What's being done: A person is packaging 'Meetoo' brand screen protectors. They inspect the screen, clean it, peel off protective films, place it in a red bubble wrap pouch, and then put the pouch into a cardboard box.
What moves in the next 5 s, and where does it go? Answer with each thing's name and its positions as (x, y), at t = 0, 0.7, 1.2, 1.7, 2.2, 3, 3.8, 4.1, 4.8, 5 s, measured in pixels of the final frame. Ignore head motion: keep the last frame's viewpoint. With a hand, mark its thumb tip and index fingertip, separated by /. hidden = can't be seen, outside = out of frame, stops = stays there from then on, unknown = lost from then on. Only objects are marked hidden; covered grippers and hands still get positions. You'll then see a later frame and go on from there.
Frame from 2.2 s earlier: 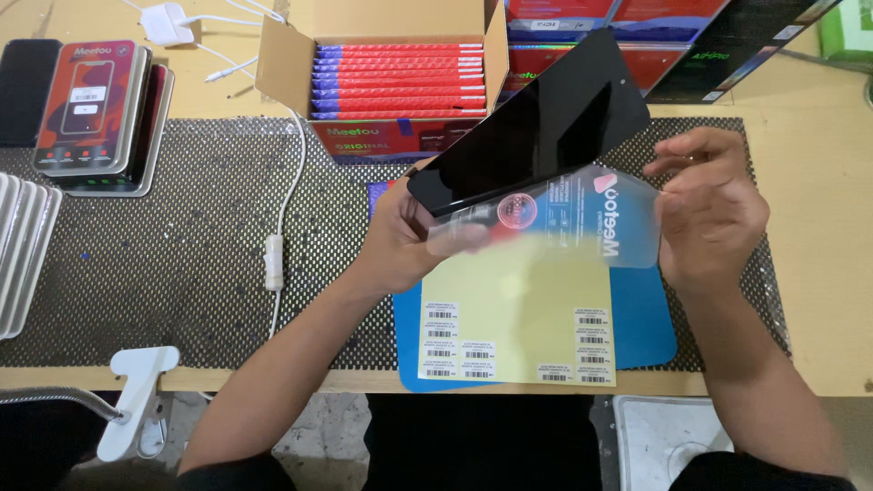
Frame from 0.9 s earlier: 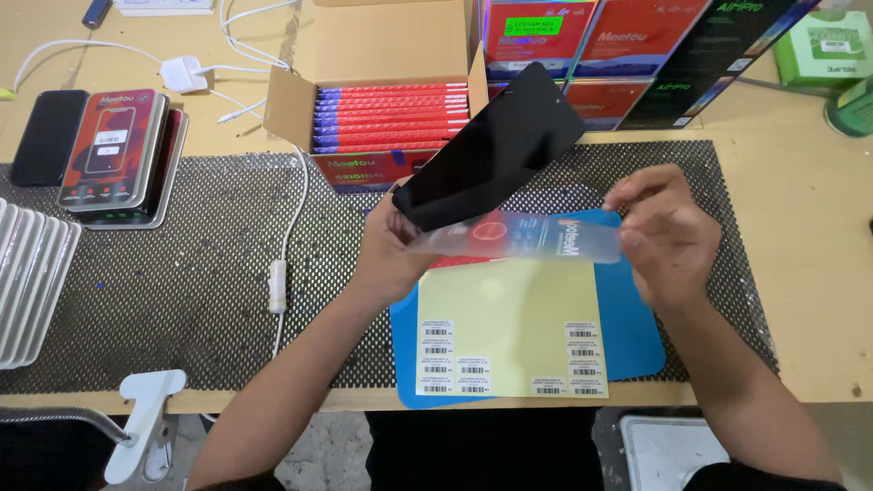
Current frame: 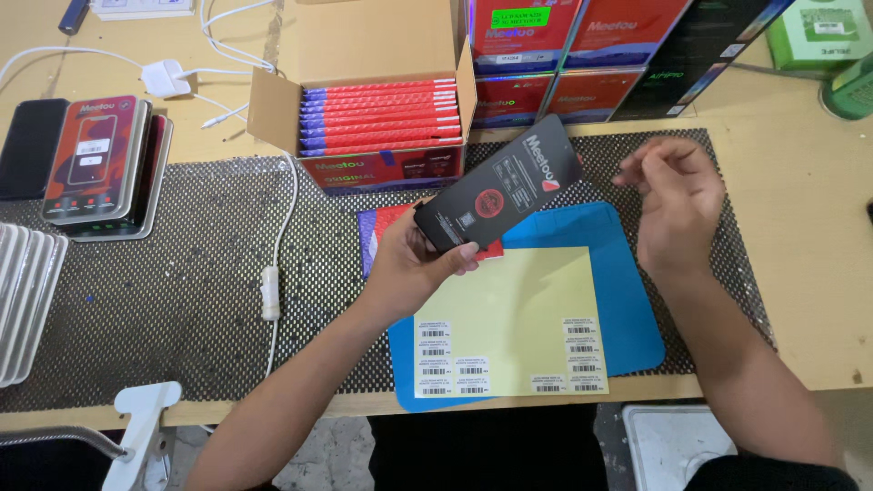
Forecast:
phone screen panel with grey back: (499, 188) (497, 182) (508, 192) (518, 221) (552, 251) (460, 188) (463, 198) (465, 198) (483, 201) (485, 201)
clear printed protective film: (502, 191) (499, 184) (509, 194) (520, 221) (552, 253) hidden hidden hidden hidden hidden
left hand: (475, 256)/(464, 234) (461, 235)/(460, 214) (467, 244)/(470, 214) (469, 258)/(477, 230) (466, 252)/(515, 259) (491, 286)/(458, 226) (503, 302)/(460, 240) (500, 300)/(458, 238) (479, 279)/(470, 219) (478, 276)/(473, 218)
right hand: (652, 164)/(651, 165) (503, 291)/(481, 234) (565, 211)/(587, 128) (576, 203)/(586, 185) (590, 250)/(608, 240) (520, 286)/(511, 279) (520, 305)/(516, 300) (520, 306)/(516, 301) (520, 284)/(521, 274) (519, 283)/(521, 275)

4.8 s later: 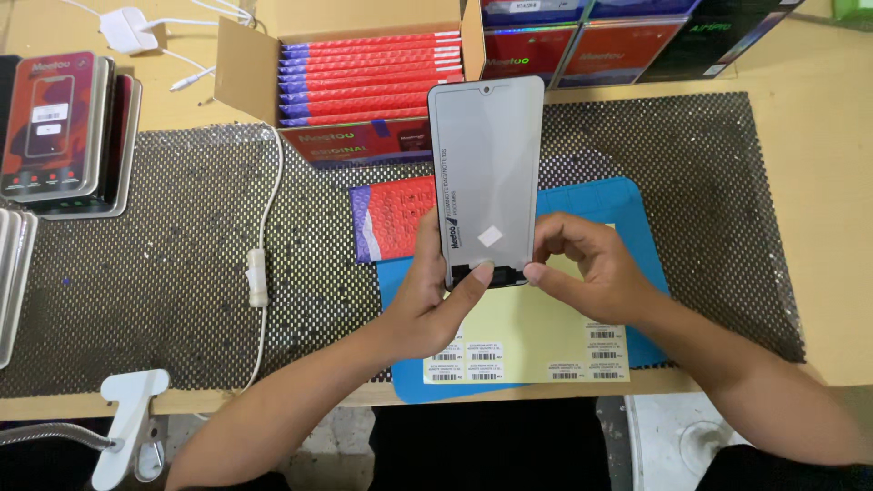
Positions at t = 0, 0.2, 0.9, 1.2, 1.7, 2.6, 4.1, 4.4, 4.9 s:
phone screen panel with grey back: (487, 183) (490, 182) (487, 181) (495, 184) (512, 201) (512, 214) (501, 258) (532, 253) (508, 254)
left hand: (482, 274)/(472, 205) (480, 271)/(475, 204) (481, 263)/(477, 217) (485, 265)/(479, 215) (536, 318)/(511, 220) (537, 339)/(505, 220) (510, 314)/(504, 239) (532, 311)/(523, 228) (480, 250)/(509, 232)
right hand: (527, 275)/(528, 265) (526, 275)/(528, 266) (529, 272)/(529, 263) (526, 271)/(527, 263) (525, 265)/(517, 214) (516, 293)/(513, 223) (516, 297)/(505, 231) (535, 297)/(529, 215) (532, 284)/(533, 260)

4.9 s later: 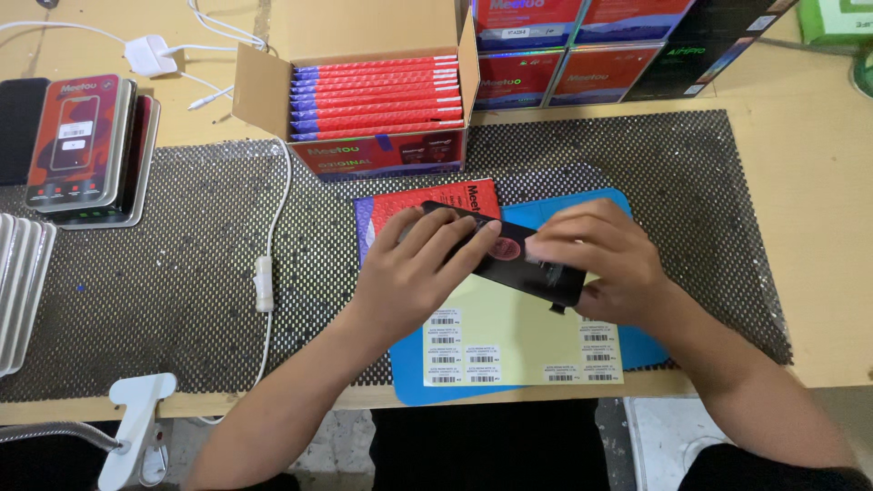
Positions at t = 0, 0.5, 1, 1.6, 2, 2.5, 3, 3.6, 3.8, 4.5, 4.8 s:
phone screen panel with grey back: (502, 255) (495, 222) (513, 221) (495, 210) (503, 198) (507, 191) (490, 216) (451, 213) stops
left hand: (476, 252)/(502, 234) (502, 308)/(493, 224) (502, 310)/(514, 231) (506, 282)/(493, 215) (493, 277)/(445, 193) (480, 263)/(461, 196) (493, 278)/(470, 209) (436, 235)/(442, 216) (428, 230)/(441, 205) (430, 234)/(445, 219) (434, 234)/(448, 216)
right hand: (525, 283)/(525, 261) (503, 296)/(511, 266) (501, 305)/(509, 254) (518, 312)/(519, 224) (539, 260)/(525, 217) (532, 254)/(522, 215) (524, 277)/(509, 221) (488, 330)/(501, 320) (477, 358)/(479, 350) (469, 368)/(474, 359) (469, 369)/(476, 355)

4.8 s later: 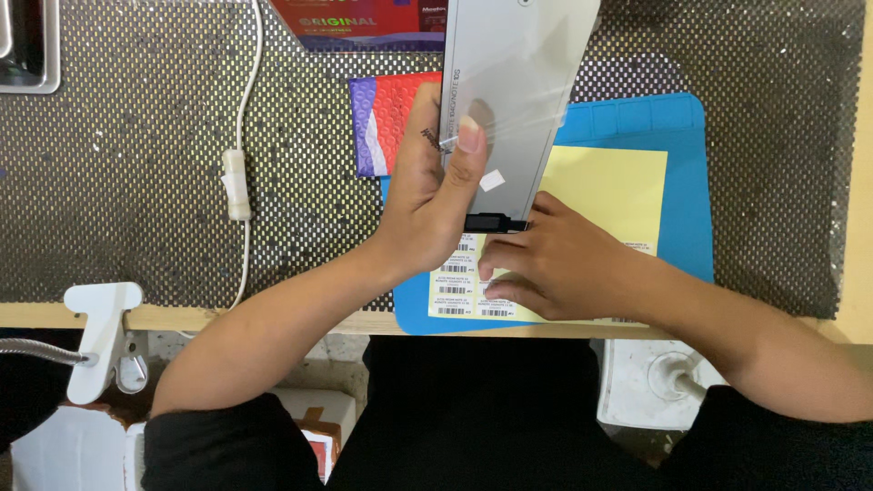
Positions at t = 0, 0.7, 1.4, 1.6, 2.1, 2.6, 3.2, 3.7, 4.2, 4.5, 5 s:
phone screen panel with grey back: (510, 104) (510, 108) (481, 87) (483, 93) (509, 113) (546, 146) (549, 147) (540, 148) (542, 149) (537, 134) (522, 96)
small white barcode sticker: (496, 289) (496, 289) (540, 260) (561, 206) (584, 180) (557, 185) (546, 174) (541, 167) (543, 169) (532, 159) (521, 120)
left hand: (474, 135)/(491, 107) (475, 137)/(492, 115) (442, 120)/(460, 116) (437, 112)/(470, 89) (462, 122)/(496, 119) (503, 161)/(533, 156) (503, 196)/(525, 183) (508, 174)/(540, 162) (499, 161)/(538, 156) (476, 187)/(525, 130) (515, 172)/(509, 99)
right hand: (484, 302)/(492, 286) (495, 297)/(481, 283) (538, 269)/(543, 269) (563, 209)/(553, 214) (571, 192)/(573, 181) (545, 195)/(567, 170) (540, 178)/(596, 170) (545, 170)/(564, 136) (527, 190)/(547, 132) (576, 157)/(549, 147) (599, 159)/(575, 115)

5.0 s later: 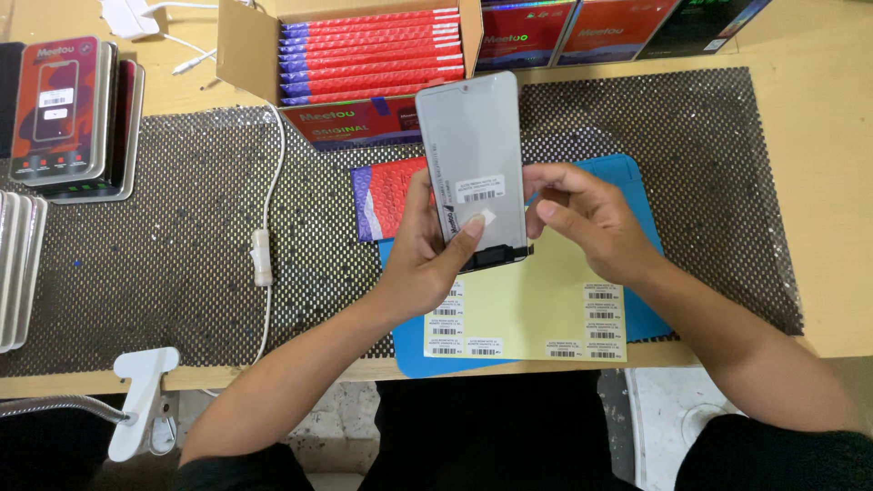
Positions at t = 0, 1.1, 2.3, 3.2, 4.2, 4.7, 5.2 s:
phone screen panel with grey back: (475, 173) (550, 151) (535, 157) (475, 205) hidden hidden hidden
red bubble wrap pouch: (398, 198) (430, 194) (406, 177) (455, 210) (424, 144) (333, 38) (361, 73)
small white barcode sticker: (479, 190) (549, 152) (536, 158) hidden hidden hidden hidden
left hand: (477, 228)/(466, 176) (482, 238)/(455, 161) (459, 205)/(447, 134) (505, 242)/(497, 185) (400, 166)/(397, 130) (333, 35)/(350, 14) (417, 121)/(387, 64)
right hand: (547, 213)/(524, 182) (675, 142)/(674, 105) (656, 127)/(641, 111) (548, 214)/(547, 194) (528, 202)/(518, 170) (408, 145)/(415, 86) (432, 130)/(431, 87)

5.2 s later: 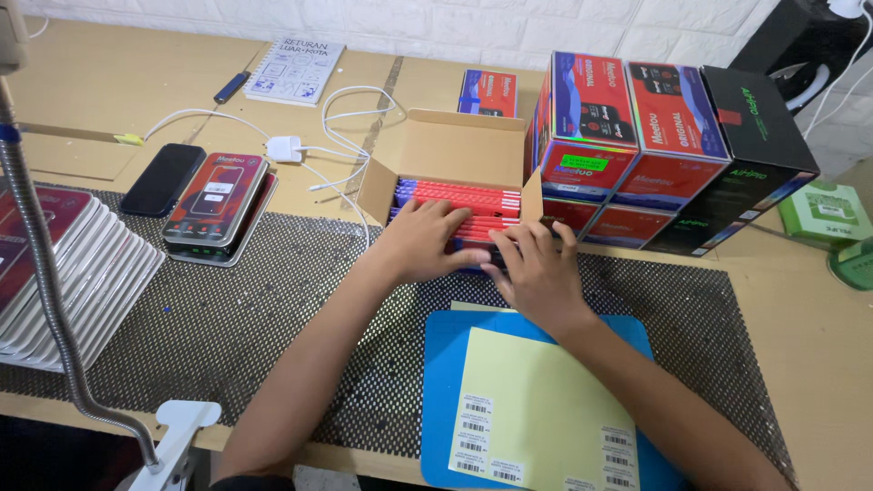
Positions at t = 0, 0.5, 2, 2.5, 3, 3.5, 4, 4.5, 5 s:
red bubble wrap pouch: (464, 228) (489, 255) hidden hidden hidden hidden hidden hidden hidden
red Meetoo cardboard box with flaps: (457, 218) (472, 233) (523, 313) (534, 315) (531, 316) (532, 315) (529, 317) (527, 317) (521, 316)
left hand: (489, 264)/(470, 223) (464, 288)/(489, 244) (483, 307)/(469, 256) (458, 373)/(473, 326) (495, 349)/(492, 340) (496, 345)/(493, 335) (495, 348)/(488, 348) (486, 385)/(475, 276) (433, 339)/(455, 253)
right hand: (492, 273)/(499, 243) (515, 287)/(530, 272) (590, 317)/(592, 279) (618, 381)/(602, 346) (592, 358)/(595, 352) (594, 348)/(596, 345) (584, 354)/(590, 358) (564, 374)/(588, 318) (570, 387)/(579, 301)

